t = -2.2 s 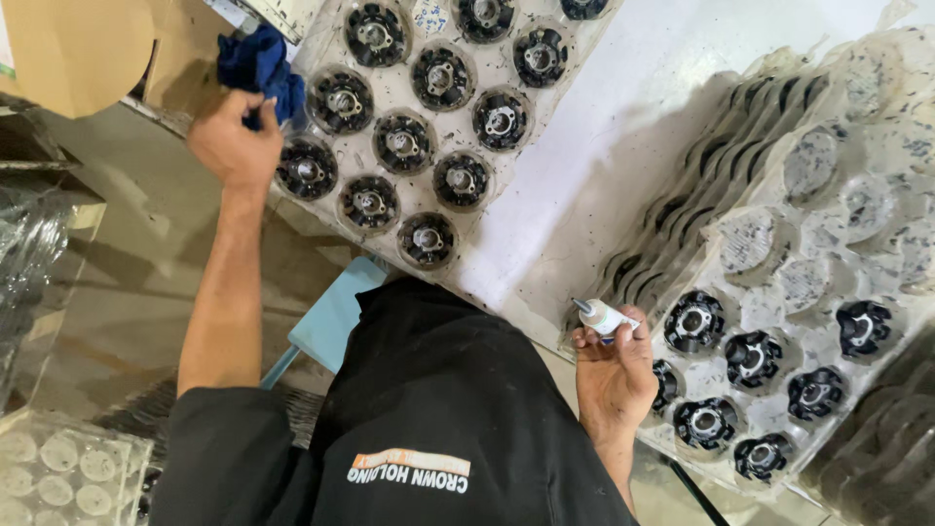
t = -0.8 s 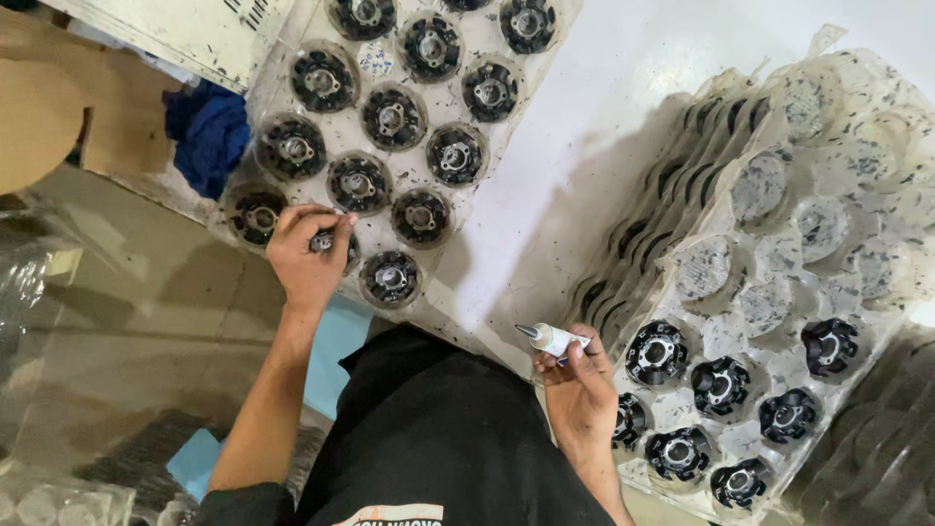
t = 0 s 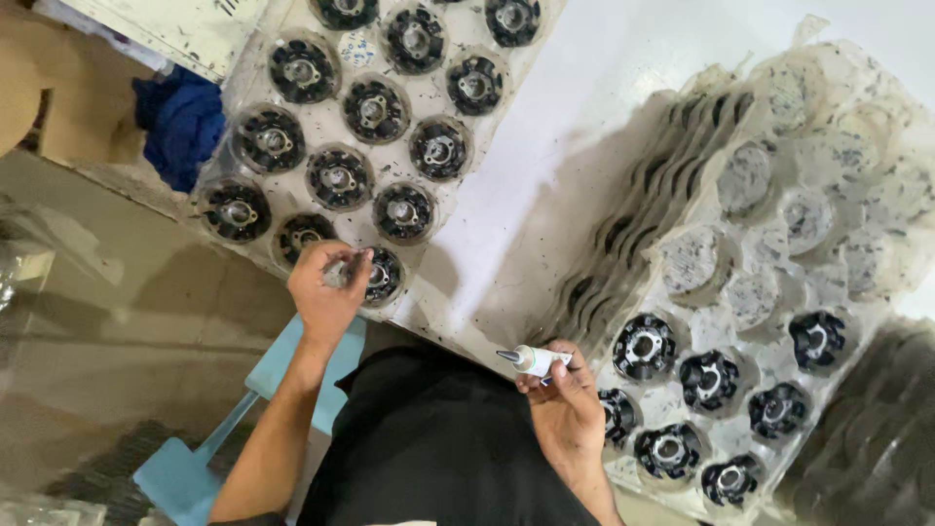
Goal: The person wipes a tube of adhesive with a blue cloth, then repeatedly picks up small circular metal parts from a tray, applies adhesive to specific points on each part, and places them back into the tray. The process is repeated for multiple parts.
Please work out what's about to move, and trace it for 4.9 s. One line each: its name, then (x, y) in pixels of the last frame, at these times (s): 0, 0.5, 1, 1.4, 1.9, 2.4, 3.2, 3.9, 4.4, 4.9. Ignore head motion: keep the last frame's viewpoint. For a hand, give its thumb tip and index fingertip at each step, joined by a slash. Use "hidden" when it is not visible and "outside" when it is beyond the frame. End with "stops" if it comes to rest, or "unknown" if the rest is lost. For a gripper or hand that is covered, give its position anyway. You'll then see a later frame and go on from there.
white and blue adhesive tube: (536, 361) (609, 418) outside outside outside outside outside outside outside outside
round black metal stator: (709, 380) (709, 380) (709, 380) (675, 360) (752, 446) outside outside outside outside (755, 515)
left hand: (367, 254)/(348, 251) (493, 227)/(486, 210) (671, 365)/(682, 352) (710, 332)/(723, 331) (766, 452)/(741, 428) outside/(803, 499) outside outside (737, 495)/(774, 486) (721, 472)/(765, 476)
right hand: (562, 366)/(552, 350) (635, 439)/(631, 413) outside outside outside outside outside outside outside outside

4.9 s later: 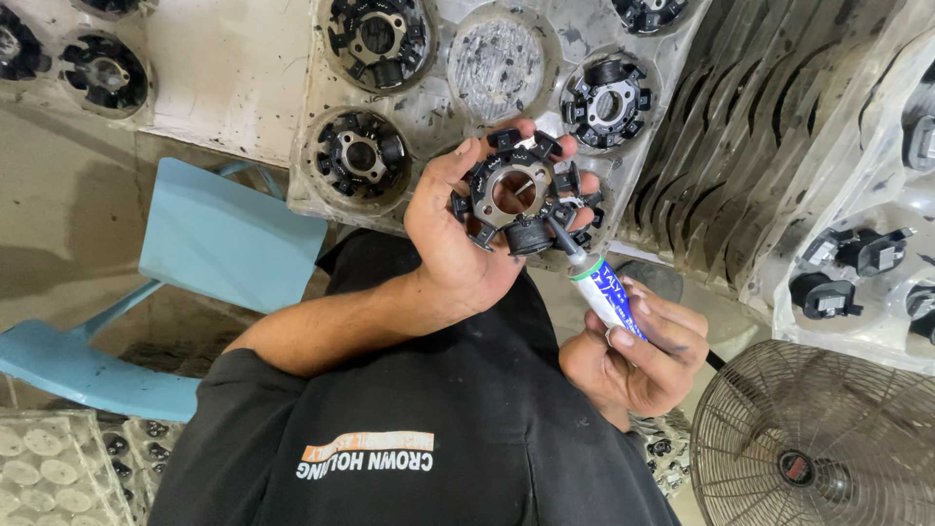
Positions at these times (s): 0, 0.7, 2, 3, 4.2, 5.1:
white and blue adhesive tube: (605, 295) (639, 284) (563, 241) (543, 227) (568, 202) (535, 236)
round black metal stator: (514, 191) (521, 130) (502, 66) (495, 63) (466, 57) (466, 57)
left hand: (461, 144)/(527, 138) (470, 78)/(529, 75) (482, 63)/(515, 14) (466, 96)/(505, 21) (392, 117)/(399, 68) (274, 105)/(273, 61)
right hand: (590, 302)/(621, 328) (637, 303)/(677, 320) (570, 254)/(600, 257) (545, 241)/(576, 240) (579, 221)/(616, 219) (546, 261)/(581, 251)

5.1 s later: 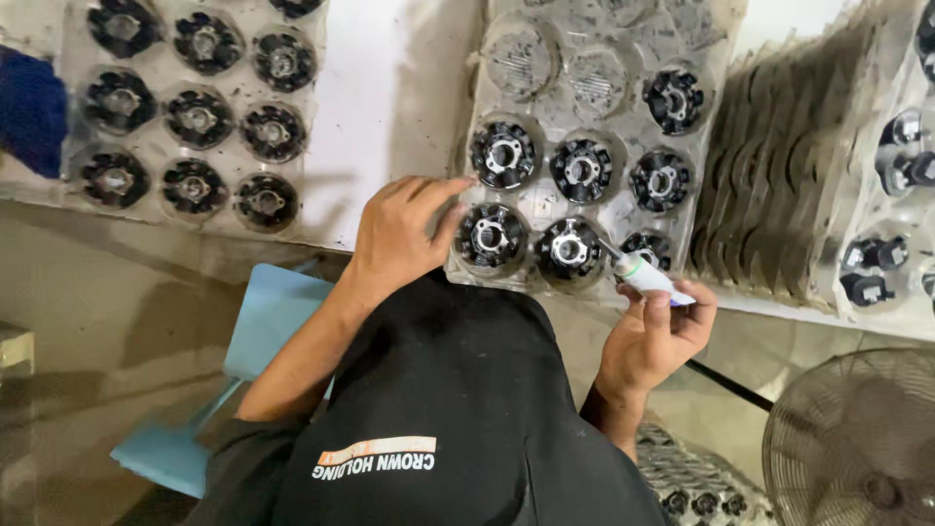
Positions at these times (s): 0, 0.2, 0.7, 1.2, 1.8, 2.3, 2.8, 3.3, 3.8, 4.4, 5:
white and blue adhesive tube: (647, 279) (691, 285) (661, 261) (674, 260) (672, 289) (657, 302) (649, 304) (649, 313) (675, 313) (650, 314) (666, 310)
round black metal stator: (489, 235) (489, 235) (492, 240) (513, 266) (589, 207) (604, 230) (595, 223) (593, 221) (562, 229) (561, 237) (543, 228)
left hand: (461, 209)/(470, 181) (479, 207)/(490, 182) (486, 264)/(479, 247) (515, 301)/(500, 274) (572, 210)/(606, 168) (604, 230)/(628, 197) (589, 220)/(614, 198) (578, 216)/(603, 197) (506, 202)/(554, 183) (501, 200)/(560, 195) (492, 193)/(544, 185)
right hand: (663, 295)/(685, 286) (705, 303)/(724, 293) (671, 275)/(690, 262) (683, 283)/(710, 268) (672, 314)/(721, 316) (648, 315)/(689, 334) (636, 322)/(675, 337) (637, 326)/(670, 342) (668, 322)/(709, 348) (636, 328)/(678, 348) (666, 325)/(705, 337)

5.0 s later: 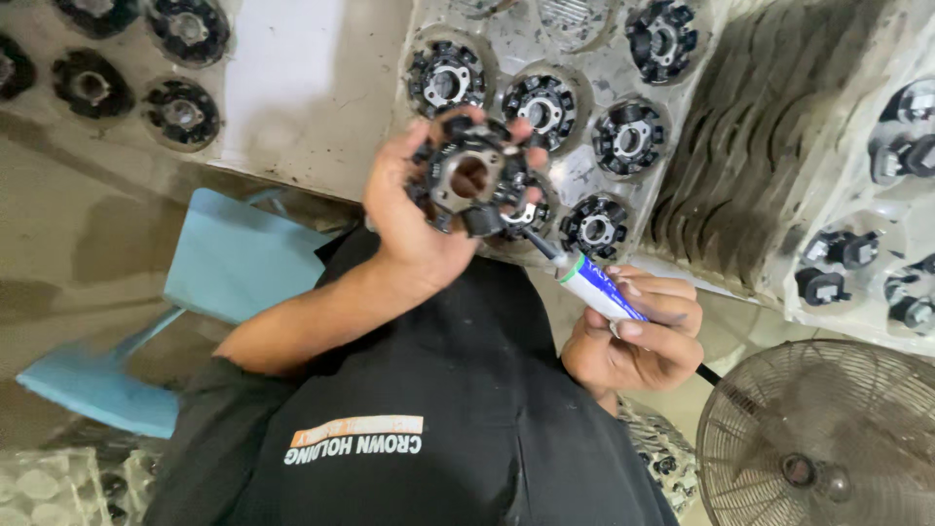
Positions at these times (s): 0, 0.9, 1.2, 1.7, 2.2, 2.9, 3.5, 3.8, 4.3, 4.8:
white and blue adhesive tube: (596, 288) (657, 278) (641, 269) (657, 260) (604, 269) (586, 322) (580, 322) (579, 323) (601, 320) (587, 313)
round black metal stator: (469, 177) (419, 184) stops
round black metal stator: (520, 209) (520, 209) (515, 207) (539, 275) (511, 174) (541, 228) (537, 213) (535, 207) (521, 212) (516, 213)
left hand: (409, 126)/(474, 122) (534, 256)/(503, 216) (536, 257)/(517, 219) (542, 310)/(526, 267) (456, 198)/(519, 114) (536, 247)/(564, 212) (530, 219)/(557, 196) (525, 211)/(549, 188) (478, 174)/(529, 160) (469, 173)/(523, 169)
right hand: (592, 305)/(633, 323) (658, 296)/(698, 307) (647, 290)/(687, 297) (676, 287)/(696, 268) (601, 290)/(643, 290) (578, 329)/(611, 357) (565, 326)/(587, 354) (569, 327)/(587, 352) (591, 325)/(619, 359) (572, 321)/(597, 349)

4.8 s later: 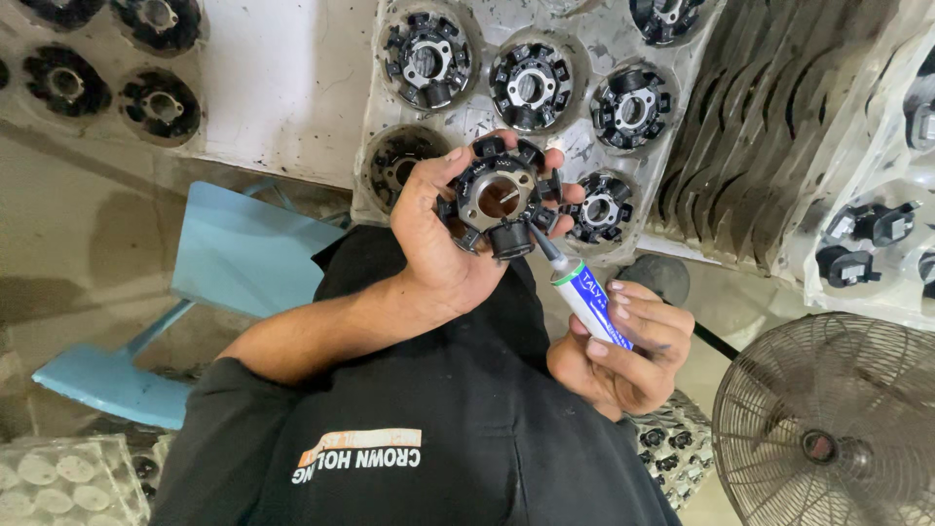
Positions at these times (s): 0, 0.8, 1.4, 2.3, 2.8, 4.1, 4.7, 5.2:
white and blue adhesive tube: (587, 301) (681, 308) (682, 306) (660, 373) (723, 340) (693, 367) (681, 357) (678, 355)
round black metal stator: (596, 209) (596, 209) (596, 209) (588, 203) (605, 242) (668, 334) (654, 309) (642, 298)
left hand: (450, 154)/(510, 146) (529, 151)/(532, 136) (495, 208)/(534, 163) (578, 240)/(574, 208) (616, 274)/(605, 229) (666, 354)/(688, 306) (655, 322)/(674, 287) (639, 305)/(659, 275)
right hand: (572, 309)/(598, 340) (681, 325)/(713, 346) (681, 327)/(711, 347) (661, 392)/(680, 413) (735, 364)/(765, 373) (683, 363)/(717, 396) (657, 369)/(693, 387) (660, 364)/(694, 385)

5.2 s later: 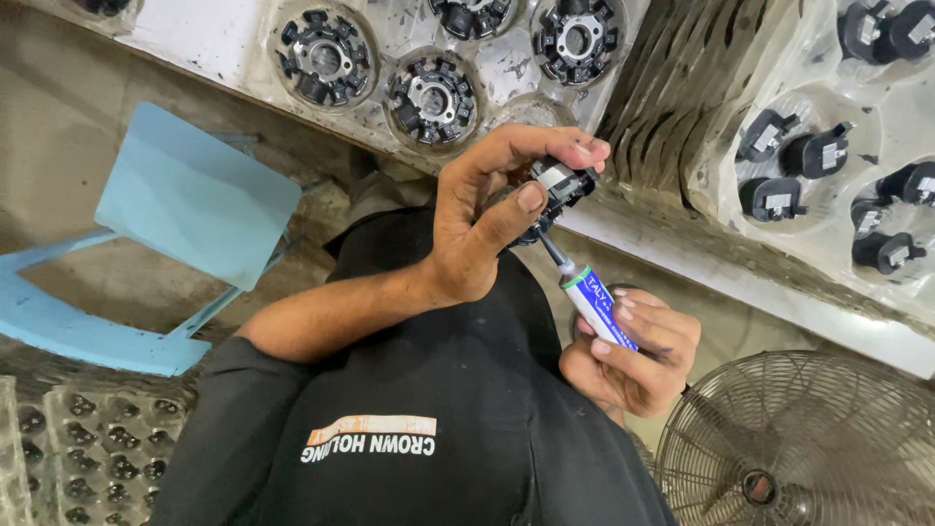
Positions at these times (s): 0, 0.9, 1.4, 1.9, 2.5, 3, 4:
white and blue adhesive tube: (595, 304) (608, 301) (595, 292) (661, 290) (621, 188) (324, 6) (230, 10)
round black metal stator: (544, 193) (529, 196) (519, 187) (544, 136) (535, 127) (535, 127) hidden
left hand: (535, 192)/(566, 170) (483, 154)/(539, 143) (475, 140)/(535, 139) (569, 110)/(576, 102) outside outside outside
right hand: (575, 315)/(606, 337) (584, 313)/(617, 337) (572, 300)/(599, 325) (661, 289)/(697, 330) (623, 209)/(673, 225) (306, 10)/(377, 39) (230, 29)/(248, 18)

